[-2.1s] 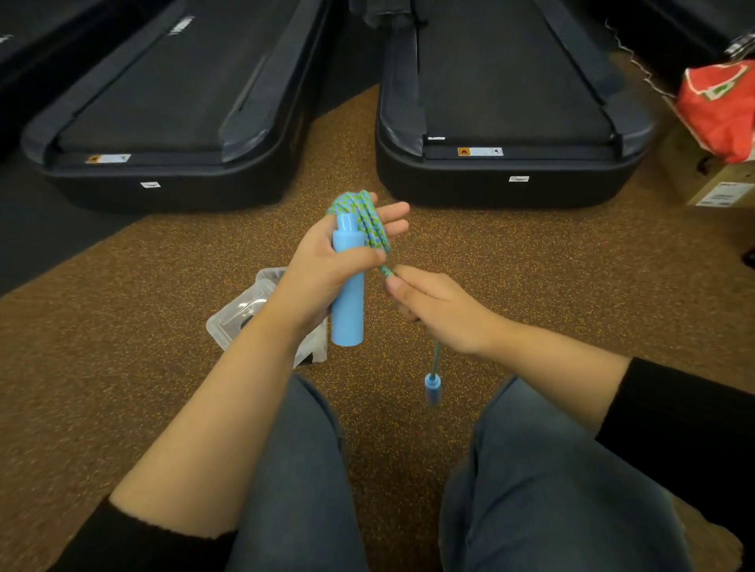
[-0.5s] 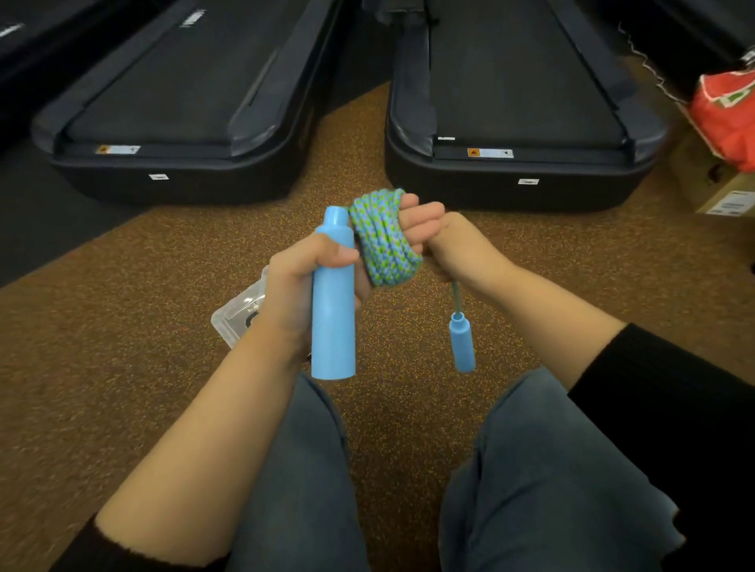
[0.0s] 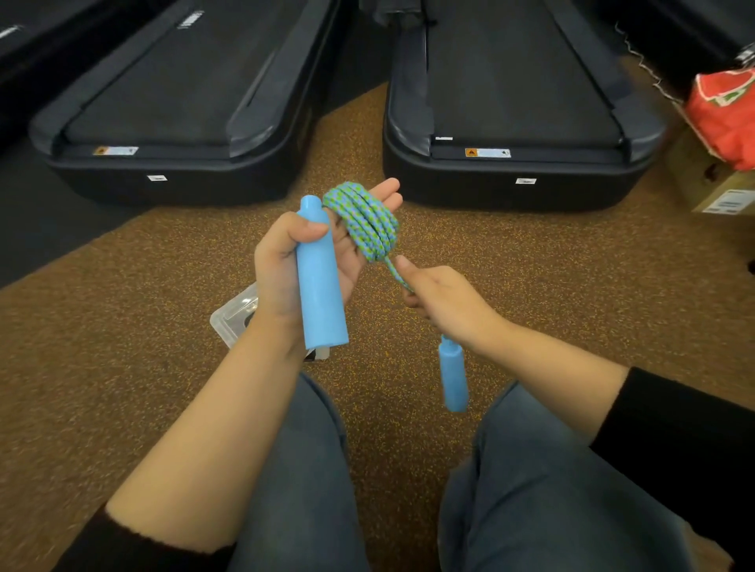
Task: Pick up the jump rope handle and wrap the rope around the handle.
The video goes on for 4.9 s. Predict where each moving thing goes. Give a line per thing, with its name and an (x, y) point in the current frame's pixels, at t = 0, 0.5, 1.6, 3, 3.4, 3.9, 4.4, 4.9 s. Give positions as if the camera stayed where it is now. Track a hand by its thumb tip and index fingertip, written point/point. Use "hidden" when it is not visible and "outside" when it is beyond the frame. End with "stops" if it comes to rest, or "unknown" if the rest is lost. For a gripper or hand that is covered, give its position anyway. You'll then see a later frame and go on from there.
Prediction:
jump rope with blue handles and green cord: (357, 230) (349, 228) (397, 298) (398, 302) (397, 303) (403, 300) (413, 288) (399, 291)
left hand: (353, 222)/(374, 206) (321, 212)/(339, 207) (390, 297)/(407, 274) (399, 264)/(395, 269) (418, 296)/(421, 289) (423, 284)/(424, 292) (411, 249)/(401, 214) (413, 251)/(406, 216)
right hand: (392, 255)/(415, 312) (393, 284)/(431, 317) (405, 277)/(442, 272) (397, 246)/(373, 227) (415, 239)/(389, 238) (394, 241)/(405, 247) (405, 210)/(412, 232) (424, 198)/(389, 232)

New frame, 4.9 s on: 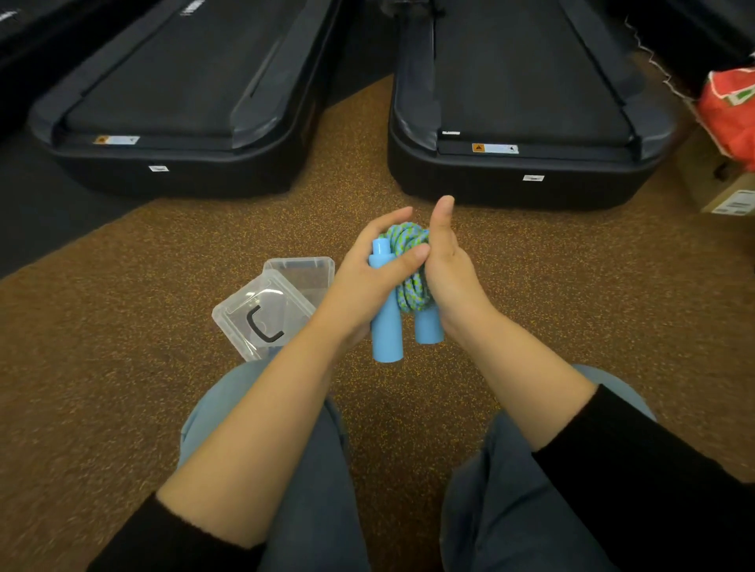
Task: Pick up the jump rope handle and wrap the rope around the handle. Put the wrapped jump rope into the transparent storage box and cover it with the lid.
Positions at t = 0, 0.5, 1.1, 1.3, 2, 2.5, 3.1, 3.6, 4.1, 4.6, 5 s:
jump rope with blue handles and green cord: (409, 290) (391, 288) (396, 296) (398, 298) (393, 288) (394, 301) (406, 269) (403, 268) (408, 273) (416, 271) (436, 258)
transparent storage box: (297, 301) (297, 301) (297, 301) (297, 301) (297, 301) (297, 301) (297, 301) (297, 301) (297, 301) (309, 295) (367, 313)
transparent lid with black handle: (267, 320) (267, 320) (267, 320) (267, 320) (267, 320) (267, 320) (267, 320) (267, 320) (275, 312) (288, 298) (342, 293)
left hand: (426, 249)/(419, 213) (402, 254)/(396, 230) (384, 243)/(393, 230) (409, 246)/(398, 226) (400, 250)/(393, 237) (401, 242)/(393, 256) (338, 229)/(385, 252) (328, 317)/(341, 343) (298, 327)/(311, 348) (304, 317)/(304, 320) (336, 326)/(336, 322)
right hand: (439, 195)/(400, 229) (388, 220)/(383, 235) (378, 291)/(375, 259) (380, 294)/(378, 260) (370, 296)/(366, 284) (372, 316)/(371, 296) (384, 283)/(386, 270) (384, 280)/(386, 271) (393, 283)/(390, 276) (399, 280)/(397, 274) (418, 265)/(416, 261)

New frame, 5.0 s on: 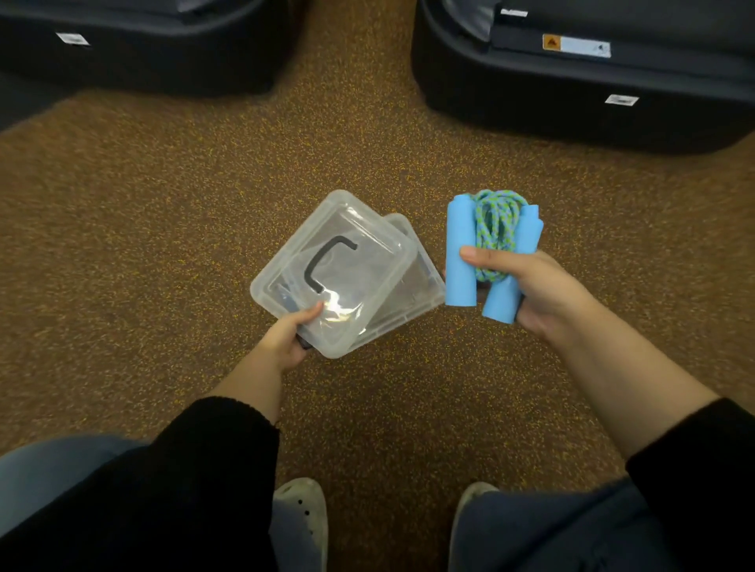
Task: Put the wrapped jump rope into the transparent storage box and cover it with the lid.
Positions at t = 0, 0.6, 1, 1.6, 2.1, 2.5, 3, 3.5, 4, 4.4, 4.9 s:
jump rope with blue handles and green cord: (494, 244) (491, 273) (456, 319) (417, 349) (401, 349) (397, 347) (399, 346) (398, 347) (381, 341) (378, 351) (396, 354)
transparent storage box: (368, 289) (400, 361) stops
transparent lid with black handle: (334, 272) (389, 327) (350, 290) (337, 251) (354, 264) (346, 257) (355, 260) (348, 263) (347, 273) (357, 266) (391, 301)
left hand: (325, 307)/(325, 301) (333, 293)/(349, 328) (295, 272)/(321, 277) (279, 216)/(301, 230) (297, 230)/(321, 247) (286, 225)/(311, 240) (294, 222)/(320, 240) (287, 222)/(310, 237) (285, 237)/(308, 255) (297, 231)/(318, 247) (328, 247)/(333, 256)
right hand: (464, 256)/(455, 242) (460, 280)/(460, 272) (429, 330)/(432, 321) (393, 352)/(400, 352) (381, 352)/(391, 354) (381, 346)/(397, 356) (368, 347)/(414, 351) (379, 362)/(420, 340) (369, 343)/(416, 335) (357, 350)/(423, 332) (477, 288)/(447, 292)

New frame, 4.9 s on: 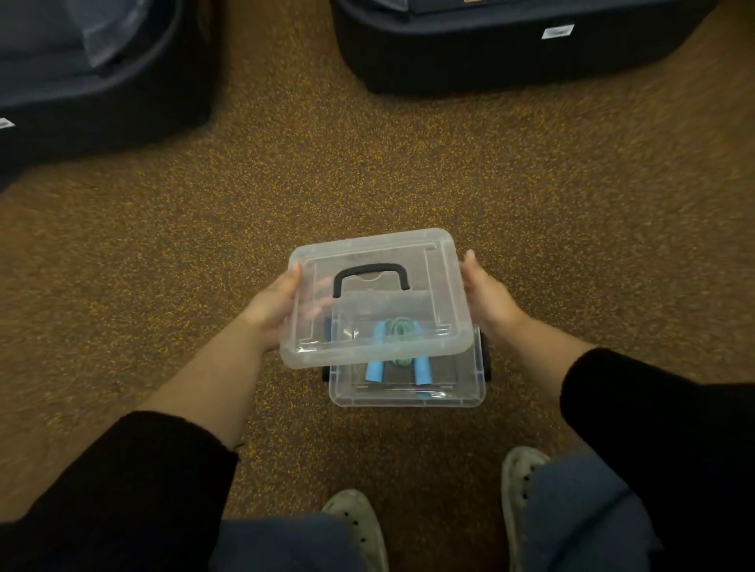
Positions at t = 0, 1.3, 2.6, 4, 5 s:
jump rope with blue handles and green cord: (400, 347) (400, 347) (400, 347) (400, 347) (368, 230)
transparent storage box: (406, 354) (406, 354) (406, 354) (405, 349) (372, 230)
transparent lid with black handle: (376, 298) (406, 349) (407, 347) (405, 340) (369, 216)
left hand: (301, 261)/(312, 268) (334, 309)/(301, 316) (350, 320)/(310, 297) (337, 322)/(322, 287) (305, 218)/(296, 182)
right hand: (460, 261)/(432, 273) (470, 305)/(499, 308) (458, 305)/(497, 291) (459, 295)/(468, 266) (420, 187)/(418, 153)

